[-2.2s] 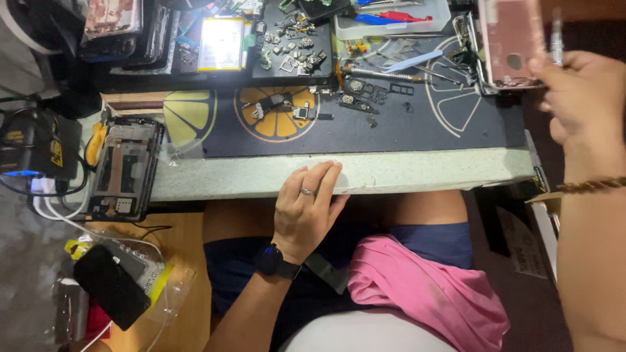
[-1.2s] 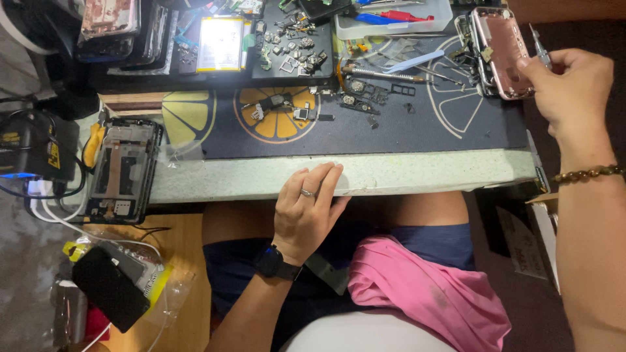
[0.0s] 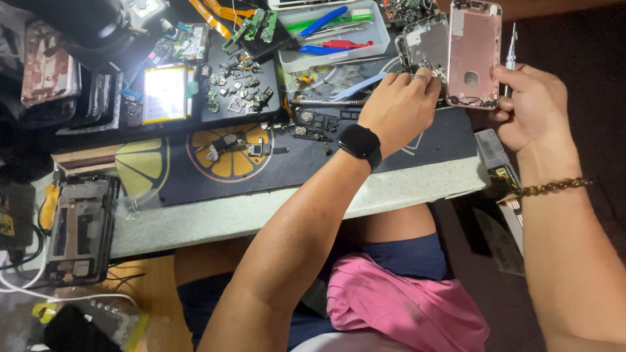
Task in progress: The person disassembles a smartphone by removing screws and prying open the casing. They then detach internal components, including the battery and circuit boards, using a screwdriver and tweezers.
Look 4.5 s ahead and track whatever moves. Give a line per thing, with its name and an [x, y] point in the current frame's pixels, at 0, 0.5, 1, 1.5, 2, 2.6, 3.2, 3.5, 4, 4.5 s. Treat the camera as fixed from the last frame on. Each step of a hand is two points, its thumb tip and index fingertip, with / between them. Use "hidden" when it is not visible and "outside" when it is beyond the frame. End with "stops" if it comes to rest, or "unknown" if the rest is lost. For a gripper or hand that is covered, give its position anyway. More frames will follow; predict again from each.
rose-gold phone back housing: [474, 54] [503, 68] [457, 101] [449, 107] stops
silver screwdriver with red cap: [511, 59] [552, 67] [472, 64] [474, 61] [303, 165] [267, 161] stops
bunch of stripped silver phone frames: [426, 45] [425, 53] [426, 58] [416, 72] [397, 81] stops
phone midframe with orange flex cable: [83, 229] [83, 229] [83, 229] [83, 229] [83, 229] [83, 229] [83, 229] [73, 228] [73, 224] [65, 223]
left hand: [428, 107]/[429, 85] [423, 100]/[422, 87] [424, 104]/[430, 91] [430, 133]/[434, 111] [272, 212]/[261, 195] [129, 278]/[111, 271] [72, 283]/outside [73, 282]/outside [49, 275]/outside [52, 283]/outside
right hand: [499, 69]/[499, 76] [529, 78]/[527, 84] [466, 77]/[462, 82] [469, 57]/[477, 60] [324, 161]/[322, 152] [311, 162]/[304, 154] [312, 168]/[305, 158] stops

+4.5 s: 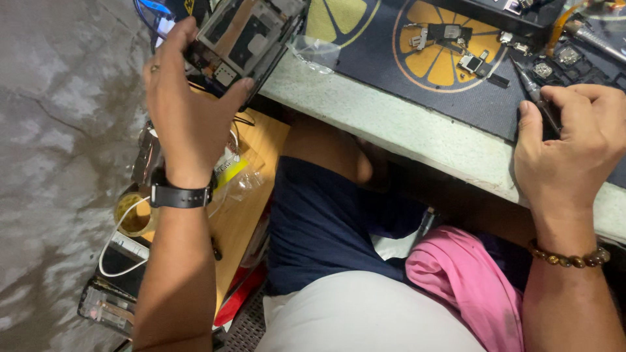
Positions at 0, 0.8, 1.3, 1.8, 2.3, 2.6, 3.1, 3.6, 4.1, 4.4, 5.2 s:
silver screwdriver with red cap: [533, 91] [548, 98] [548, 98] [548, 98] [548, 116] [545, 109] [544, 106] [548, 109] [551, 117] stops
phone midframe with orange flex cable: [246, 37] [504, 151] [502, 149] [482, 157] [426, 137] [432, 133] [431, 136] [434, 121] [433, 121] [435, 121] [438, 121]
left hand: [245, 87]/[192, 27] [456, 187]/[469, 89] [460, 178]/[472, 89] [461, 147]/[460, 80] [466, 111]/[482, 90] [488, 113]/[502, 90] [454, 172]/[481, 109] [464, 152]/[487, 110] [459, 153]/[485, 108] [461, 155]/[489, 107] [465, 156]/[490, 106]
right hand: [535, 126]/[546, 114] [593, 149]/outside [568, 165]/[608, 135] [540, 211]/[563, 189] [525, 137]/[546, 131] [527, 130]/[540, 126] [529, 129]/[544, 125] [560, 131]/[567, 131] outside outside outside

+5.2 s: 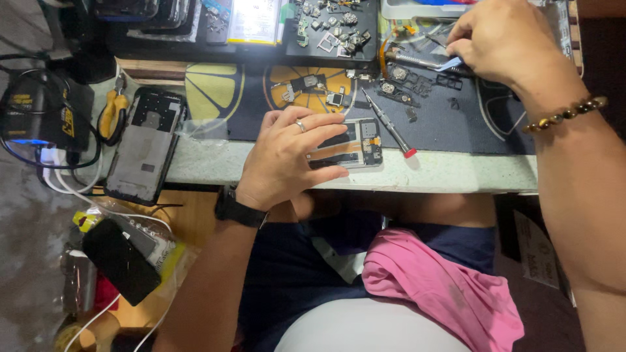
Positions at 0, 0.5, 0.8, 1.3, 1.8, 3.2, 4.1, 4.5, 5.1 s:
phone midframe with orange flex cable: [330, 145] [327, 147] [329, 147] [334, 149] [332, 150] [341, 172] stops
light blue curved tweezers: [451, 65] [458, 99] stops
thin metal pry tool: hidden [474, 20] [502, 45] [451, 169] [448, 164] [396, 217] [399, 216] [393, 217] [389, 221]
left hand: [344, 176]/[341, 131] [342, 178]/[339, 135] [342, 177]/[339, 136] [346, 175]/[342, 143] [345, 177]/[340, 145] [374, 183]/[368, 173] [377, 183]/[369, 181] [374, 185]/[368, 180] [374, 195]/[368, 172]
right hand: [449, 47]/[454, 42] [493, 3]/[496, 28] [554, 14]/[535, 33] [447, 165]/[458, 155] [433, 164]/[440, 160] [400, 225]/[387, 206] [399, 216]/[389, 202] [393, 220]/[385, 204] [384, 220]/[381, 203]

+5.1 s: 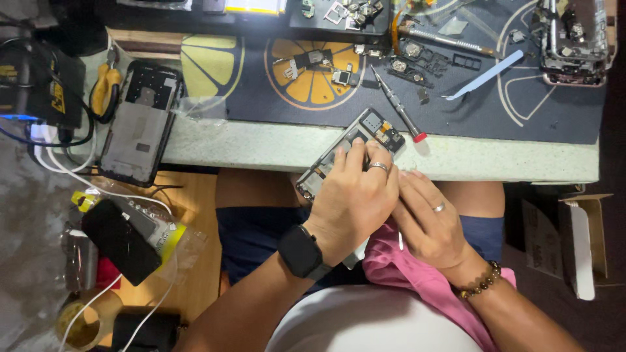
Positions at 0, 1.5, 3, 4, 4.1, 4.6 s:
thin metal pry tool: [398, 207] [380, 268] [415, 149] [423, 167] [421, 167] [417, 165]
left hand: [384, 180]/[378, 155] [387, 165]/[376, 142] [373, 170]/[370, 157] [377, 149]/[371, 114] [379, 148]/[371, 115] [381, 151]/[371, 132]
right hand: [393, 207]/[390, 189] [372, 274]/[356, 241] [391, 147]/[403, 135] [438, 184]/[430, 165] [439, 186]/[428, 165] [439, 188]/[423, 162]

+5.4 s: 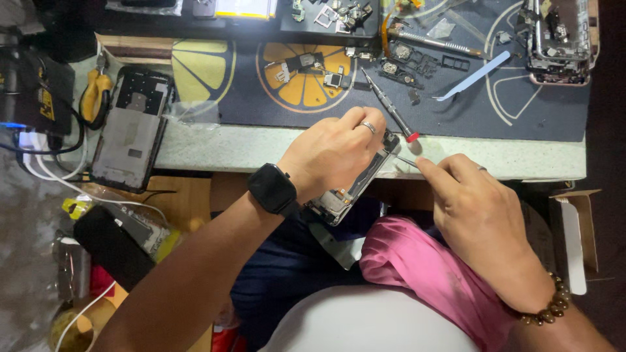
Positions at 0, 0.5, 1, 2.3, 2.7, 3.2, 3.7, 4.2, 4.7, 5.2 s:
phone midframe with orange flex cable: [350, 172] [350, 172] [349, 174] [351, 161] [358, 160] [357, 165] [363, 163] [359, 160] [355, 168] [354, 169]
thin metal pry tool: [413, 164] [399, 163] [393, 163] [387, 164] [394, 171] [394, 171] [396, 169] [400, 162] [392, 166] [392, 168]
left hand: [364, 154]/[366, 137] [364, 151]/[366, 133] [370, 154]/[367, 134] [375, 182]/[367, 126] [375, 173]/[362, 133] [376, 175]/[362, 138] [378, 178]/[350, 124] [378, 177]/[349, 121] [376, 179]/[365, 145] [378, 178]/[366, 147]
right hand: [440, 192]/[421, 164] [414, 194]/[404, 161] [407, 195]/[399, 160] [402, 197]/[396, 163] [407, 196]/[402, 167] [401, 190]/[402, 166] [402, 194]/[401, 170] [432, 207]/[410, 164] [413, 197]/[401, 164] [410, 201]/[401, 165]

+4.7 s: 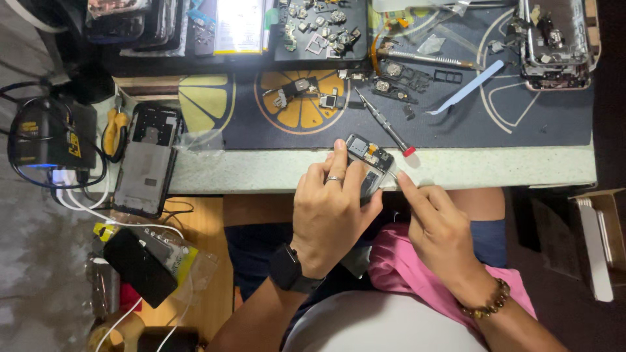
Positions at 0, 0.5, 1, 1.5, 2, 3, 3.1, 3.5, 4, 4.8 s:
phone midframe with orange flex cable: [355, 182] [354, 183] [358, 176] [355, 185] [351, 194] stops
thin metal pry tool: [393, 176] [393, 178] [400, 176] [397, 183] [395, 180] [459, 155] [453, 161] [409, 207] [384, 212] [396, 190]
left hand: [376, 190]/[362, 160] [378, 189]/[364, 161] [381, 188]/[366, 159] [369, 171]/[358, 165] [372, 168]/[368, 145] [370, 166]/[364, 144] [370, 166]/[364, 144] [372, 166]/[363, 147] [370, 164]/[363, 143] [368, 163]/[361, 150]
right hand: [416, 205]/[401, 174] [413, 210]/[400, 175] [428, 211]/[409, 175] [405, 200]/[404, 177] [408, 201]/[402, 176] [446, 154]/[453, 153] [442, 159]/[451, 154] [409, 210]/[410, 201] [392, 229]/[377, 203] [403, 197]/[395, 199]

